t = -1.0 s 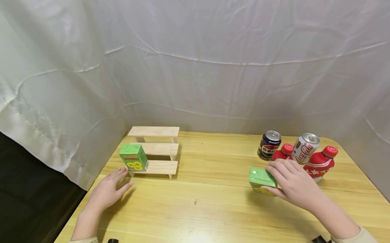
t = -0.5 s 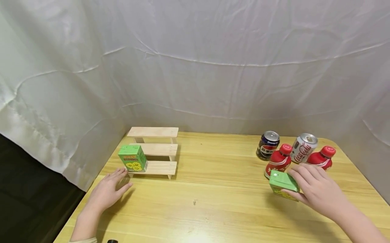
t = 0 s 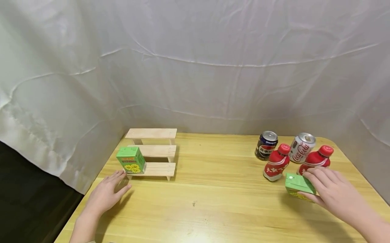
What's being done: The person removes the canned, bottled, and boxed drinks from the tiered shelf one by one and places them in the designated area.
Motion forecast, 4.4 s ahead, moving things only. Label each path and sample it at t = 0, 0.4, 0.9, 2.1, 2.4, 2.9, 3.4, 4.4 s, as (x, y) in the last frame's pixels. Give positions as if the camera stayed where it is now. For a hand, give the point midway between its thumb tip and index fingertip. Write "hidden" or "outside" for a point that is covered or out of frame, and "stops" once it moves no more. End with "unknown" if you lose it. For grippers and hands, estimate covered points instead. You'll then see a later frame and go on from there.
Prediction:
green lemon tea carton: (300, 187) (314, 189) (321, 190) (327, 191) stops
right hand: (304, 183) (318, 186) (328, 188) (336, 183) (339, 184) (341, 184) (329, 182) (269, 177)

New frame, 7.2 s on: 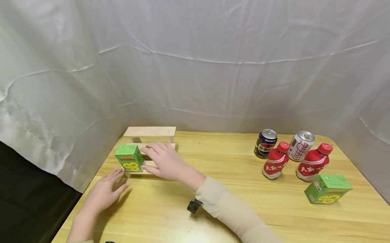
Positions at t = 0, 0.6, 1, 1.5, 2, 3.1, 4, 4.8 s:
green lemon tea carton: (130, 159) (130, 159) (129, 159) (130, 159) (129, 159) (143, 161) (165, 167) (189, 169)
right hand: (143, 158) (133, 150) (131, 150) (130, 151) (129, 153) (144, 156) (166, 162) (190, 165)

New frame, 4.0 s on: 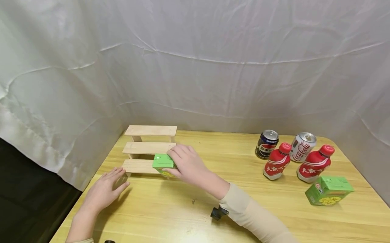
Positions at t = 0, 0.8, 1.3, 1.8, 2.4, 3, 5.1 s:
green lemon tea carton: (166, 166) (190, 169) (209, 174) (229, 178) (251, 181) (268, 185) (281, 188)
right hand: (167, 162) (191, 165) (210, 170) (231, 175) (254, 179) (271, 183) (283, 183)

